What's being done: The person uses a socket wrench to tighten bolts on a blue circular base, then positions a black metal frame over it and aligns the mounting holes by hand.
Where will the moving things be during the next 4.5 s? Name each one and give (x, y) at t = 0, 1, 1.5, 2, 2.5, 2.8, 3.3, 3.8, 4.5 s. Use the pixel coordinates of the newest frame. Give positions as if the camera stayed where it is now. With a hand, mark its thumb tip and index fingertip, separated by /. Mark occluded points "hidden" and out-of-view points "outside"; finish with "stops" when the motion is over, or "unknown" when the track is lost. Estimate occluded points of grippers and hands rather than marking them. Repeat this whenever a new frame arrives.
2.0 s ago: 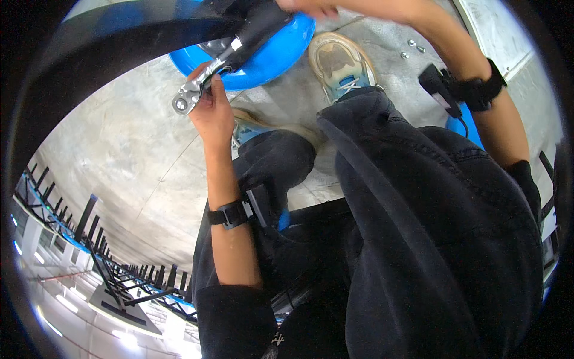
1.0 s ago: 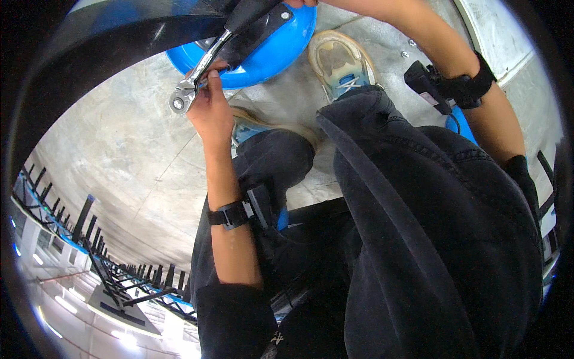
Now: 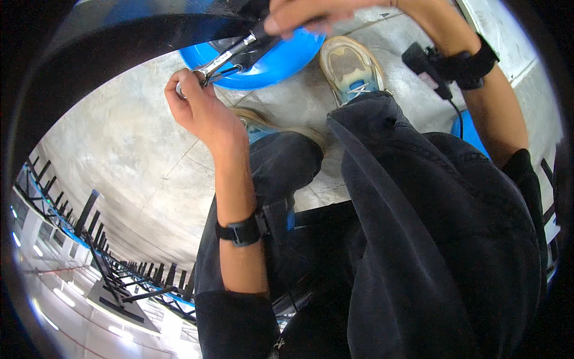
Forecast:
chrome ratchet socket wrench with black grip: (248, 40) (243, 69) (252, 52) (259, 98) (232, 60) (261, 89) (251, 53) (272, 88) (241, 76)
left hand: (178, 94)/(178, 79) (187, 90)/(203, 93) (204, 69)/(222, 75) (191, 80)/(207, 87) (185, 83)/(204, 80) (187, 79)/(204, 85) (194, 81)/(217, 81) (204, 81)/(216, 89) (226, 82)/(222, 85)
right hand: (263, 30)/(308, 33) (282, 81)/(308, 67) (302, 57)/(317, 46) (280, 126)/(301, 123) (280, 58)/(297, 44) (285, 117)/(304, 113) (293, 67)/(306, 52) (298, 108)/(320, 100) (271, 79)/(273, 60)

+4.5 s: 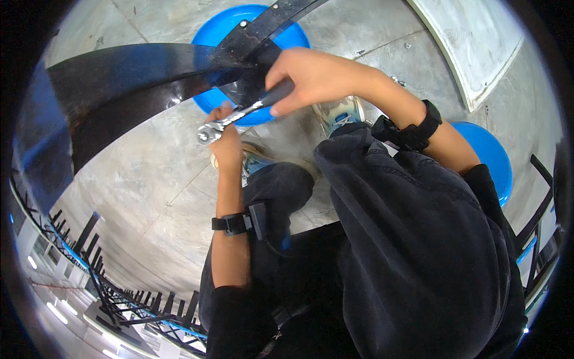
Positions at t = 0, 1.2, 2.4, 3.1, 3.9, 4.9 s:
chrome ratchet socket wrench with black grip: (253, 107) (287, 120) (334, 76) outside outside outside
left hand: (238, 111)/(234, 113) (232, 101)/(238, 108) (320, 114)/(316, 109) (179, 104)/(185, 102) (166, 67)/(178, 62) unknown
right hand: (279, 111)/(280, 95) (331, 141)/(303, 117) (358, 78)/(353, 65) outside outside outside

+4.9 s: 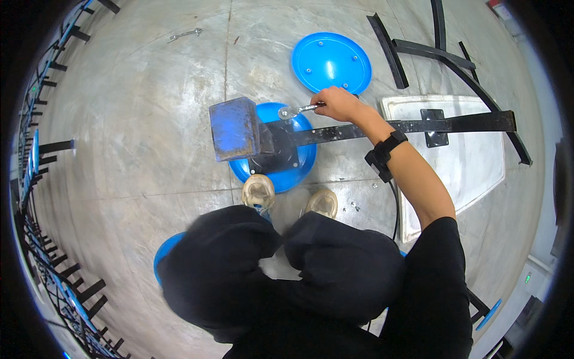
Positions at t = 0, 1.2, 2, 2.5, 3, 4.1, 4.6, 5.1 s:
chrome ratchet socket wrench with black grip: (310, 107) (322, 121) (335, 107) (324, 119) (311, 88) (328, 107) (341, 111) (325, 84)
left hand: (82, 44)/(86, 36) (308, 124)/(304, 124) (311, 128)/(308, 127) (312, 123)/(309, 122) (310, 126)/(310, 124) (318, 116)/(314, 118) (322, 118)/(314, 118) (318, 122)/(316, 121)
right hand: (317, 113)/(315, 107) (333, 131)/(339, 128) (357, 59)/(346, 52) (320, 127)/(328, 132) (313, 87)/(308, 84) (332, 117)/(327, 116) (364, 137)/(366, 134) (333, 80)/(322, 75)

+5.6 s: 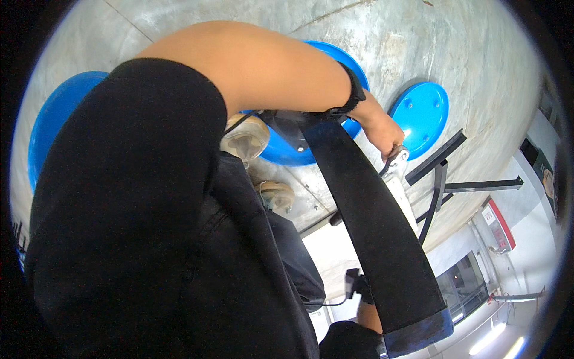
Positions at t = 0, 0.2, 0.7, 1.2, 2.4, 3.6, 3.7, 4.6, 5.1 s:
chrome ratchet socket wrench with black grip: (383, 173) (408, 171) (381, 169) (424, 157) (415, 32) (380, 63) (379, 64) (374, 64) (372, 64)
silver hex bolt: hidden hidden hidden hidden (388, 132) (354, 120) (352, 117) (349, 116) (348, 114)
left hand: (385, 163)/(379, 155) (380, 159)/(377, 152) (379, 160)/(375, 153) (408, 143)/(393, 129) outside (418, 32)/(394, 35) (419, 37)/(393, 37) unknown
right hand: (356, 209)/(359, 202) (406, 181)/(406, 175) (368, 194)/(368, 190) (416, 173)/(417, 166) (385, 132)/(381, 128) (353, 126)/(352, 116) (355, 121)/(357, 113) (349, 122)/(351, 114) (347, 117)/(352, 117)

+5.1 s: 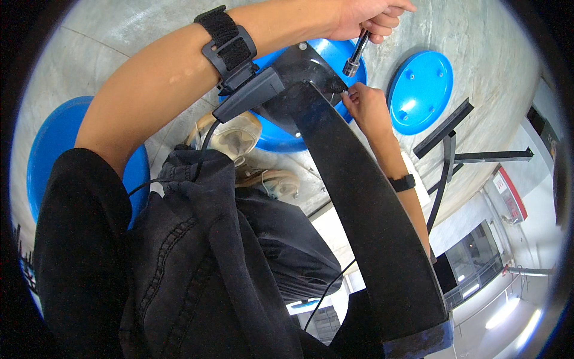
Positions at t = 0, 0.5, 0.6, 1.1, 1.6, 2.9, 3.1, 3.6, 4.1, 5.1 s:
chrome ratchet socket wrench with black grip: (364, 38) (364, 38) (364, 38) (361, 40) (424, 23) (390, 17) (392, 20) (423, 51) (428, 74) (415, 151)
right hand: (346, 96)/(350, 95) (343, 92)/(354, 101) (342, 92)/(357, 103) (344, 97)/(354, 100) (348, 85)/(342, 102) (346, 96)/(355, 98) (341, 94)/(352, 99) (346, 90)/(342, 101) (345, 88)/(349, 100) (406, 145)/(409, 161)

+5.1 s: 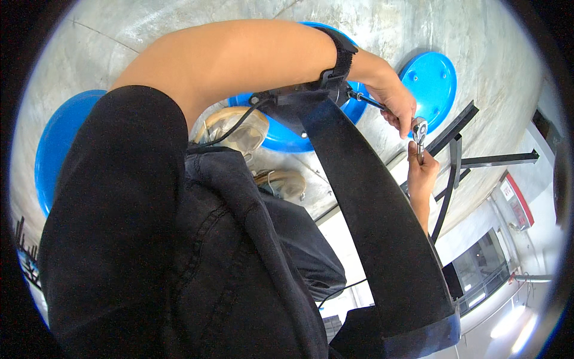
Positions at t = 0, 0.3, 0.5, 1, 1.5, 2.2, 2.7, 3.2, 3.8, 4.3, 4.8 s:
chrome ratchet socket wrench with black grip: (420, 150) (417, 153) (428, 136) (397, 159) (427, 119) (422, 127) (406, 152) (398, 153) (400, 152) (427, 129) (406, 150)
left hand: (404, 141)/(396, 128) (389, 150)/(384, 141) (377, 158)/(370, 146) (387, 154)/(386, 143) (381, 153)/(381, 143) (375, 155)/(372, 144) (382, 157)/(385, 148) (381, 148)/(378, 140) (379, 145)/(376, 137) (379, 149)/(380, 140) (389, 152)/(385, 138)
right hand: (411, 145)/(414, 161) (413, 148)/(419, 152) (433, 122)/(440, 122) (384, 168)/(386, 172) (436, 115)/(433, 106) (416, 139)/(412, 130) (397, 154)/(403, 148) (385, 161)/(386, 160) (392, 161)/(397, 157) (429, 119)/(435, 117) (394, 154)/(399, 159)

